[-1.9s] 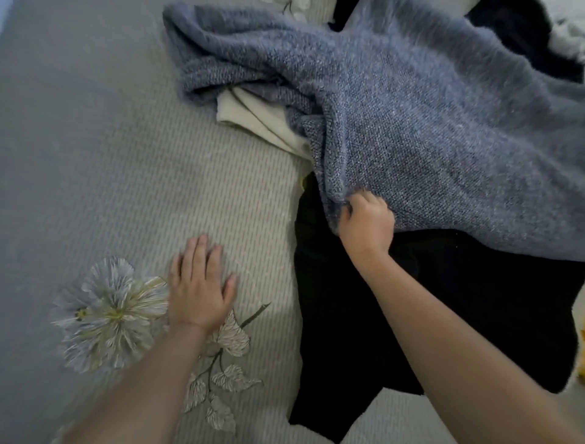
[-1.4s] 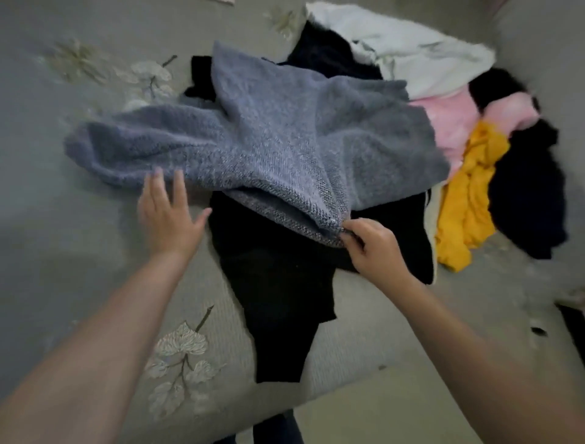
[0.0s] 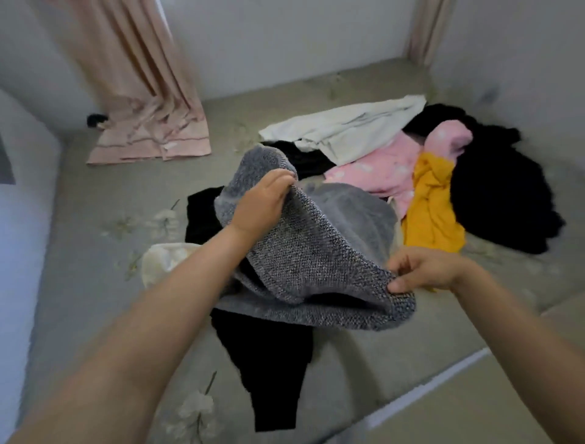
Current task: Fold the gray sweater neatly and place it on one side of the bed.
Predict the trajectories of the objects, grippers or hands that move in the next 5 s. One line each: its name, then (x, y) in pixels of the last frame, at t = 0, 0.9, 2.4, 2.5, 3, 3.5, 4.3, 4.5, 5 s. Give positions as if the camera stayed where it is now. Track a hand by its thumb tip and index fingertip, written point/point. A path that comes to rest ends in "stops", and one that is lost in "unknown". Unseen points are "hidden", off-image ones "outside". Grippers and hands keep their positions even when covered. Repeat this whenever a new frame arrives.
gray hooded zip sweater: (311, 243) (333, 254) outside outside outside (49, 317) (129, 300) (134, 306) (154, 297)
left hand: (284, 187)/(288, 181) (292, 286)/(294, 278) unknown
right hand: (380, 297)/(384, 306) (390, 328)/(395, 328) unknown

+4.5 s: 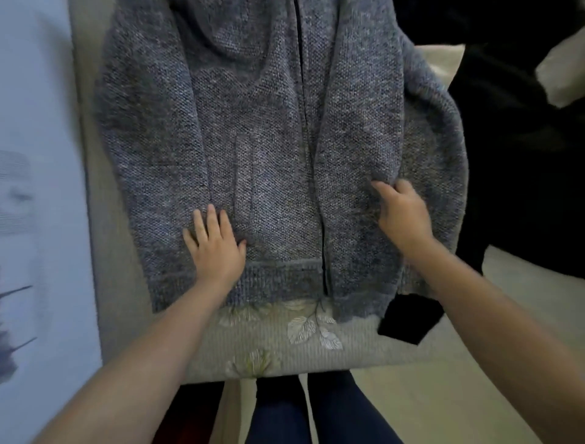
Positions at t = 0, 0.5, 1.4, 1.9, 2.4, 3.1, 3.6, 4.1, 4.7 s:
gray hooded zip sweater: (292, 137) (309, 128) (318, 140) (331, 238) (313, 286) (312, 239) (305, 200) (298, 223) (295, 155)
left hand: (241, 241)/(218, 209) (322, 236)/(320, 202) (275, 289)/(291, 255) (274, 391)/(288, 351) (288, 420)/(296, 384) (242, 207)/(218, 180) (255, 72)/(228, 73) (246, 167)/(250, 168) outside
right hand: (388, 207)/(376, 178) (459, 204)/(460, 180) (410, 290)/(397, 275) (420, 373)/(397, 344) (381, 404)/(360, 374) (365, 166)/(359, 143) (319, 65)/(318, 32) (338, 176)/(325, 157) outside

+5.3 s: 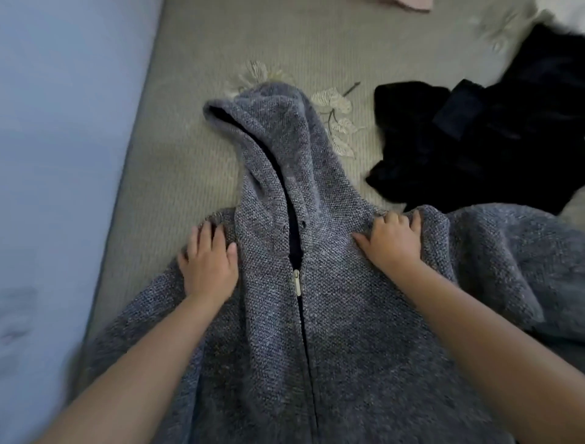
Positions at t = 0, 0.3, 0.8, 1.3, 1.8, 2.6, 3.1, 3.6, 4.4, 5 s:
gray hooded zip sweater: (311, 334) (310, 322) (317, 321) (320, 306) (320, 320) (316, 377) (356, 426) (342, 387) (333, 345) (314, 316)
left hand: (229, 243)/(213, 223) (226, 218)/(215, 218) (182, 235)/(175, 235) (232, 217)/(232, 215) (220, 217)/(215, 193) outside (388, 343)/(369, 309) (251, 348)/(242, 312) (223, 252)/(211, 244) (180, 217)/(160, 205)
right hand: (357, 232)/(378, 220) (354, 216)/(370, 200) (411, 207)/(408, 209) (365, 196)/(366, 193) (359, 200)/(372, 181) (255, 352)/(250, 316) (460, 362)/(442, 337) (387, 378)/(393, 333) (420, 271)/(422, 252) (392, 231)/(383, 220)

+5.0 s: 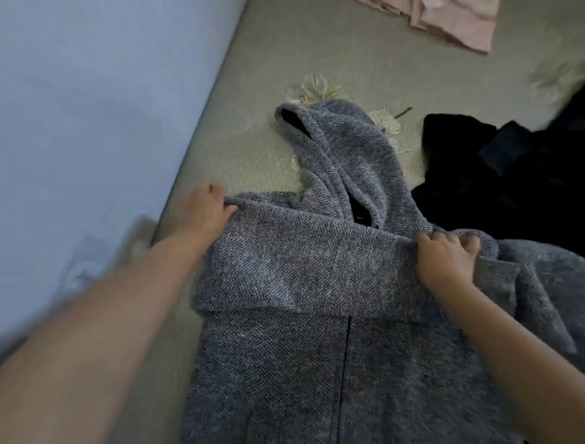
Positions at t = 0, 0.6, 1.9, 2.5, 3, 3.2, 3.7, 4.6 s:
gray hooded zip sweater: (343, 316) (330, 326) (386, 348) (377, 412) (342, 351) (344, 341) (344, 360) (347, 346)
left hand: (234, 203)/(218, 189) (189, 271)/(179, 284) (455, 342)/(454, 297) (216, 333)/(200, 284) (248, 318)/(219, 288) (272, 268)/(223, 256) (198, 227)/(189, 231) (284, 304)/(289, 270)
right hand: (429, 250)/(420, 239) (305, 260)/(309, 231) outside (348, 318)/(313, 282) (419, 324)/(403, 277) (437, 314)/(423, 273) (408, 314)/(419, 273) (461, 351)/(459, 296)

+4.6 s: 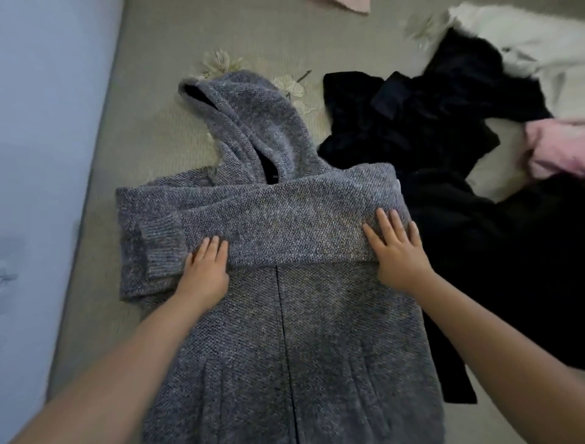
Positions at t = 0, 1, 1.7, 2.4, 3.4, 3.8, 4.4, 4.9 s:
gray hooded zip sweater: (283, 284) (270, 253) (266, 246) (287, 311) (290, 314) (290, 302) stops
left hand: (222, 263)/(222, 234) (211, 193)/(192, 184) (213, 196)/(197, 190) (234, 231)/(222, 219) (222, 262)/(223, 269) (192, 228)/(207, 217) (208, 229)/(208, 240) (197, 241)/(186, 246)
right hand: (373, 263)/(364, 220) (268, 133)/(275, 124) (259, 90)/(261, 96) (328, 262)/(319, 264) (321, 263)/(316, 242) (299, 204)/(284, 171) (264, 203)/(257, 224) (250, 230)/(251, 242)

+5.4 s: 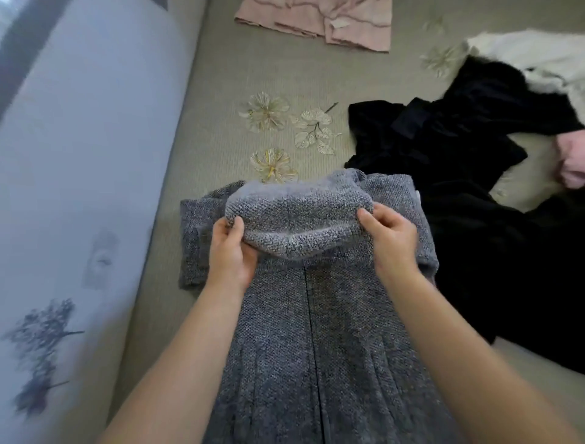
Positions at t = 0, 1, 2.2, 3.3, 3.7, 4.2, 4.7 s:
gray hooded zip sweater: (311, 293) (311, 311) (325, 375) (325, 376) (325, 378) outside (329, 392)
left hand: (241, 219)/(239, 216) (292, 295)/(274, 254) outside outside outside outside (212, 355)/(220, 345)
right hand: (355, 212)/(362, 226) (323, 281)/(317, 245) outside outside/(395, 442) outside outside (419, 331)/(410, 329)

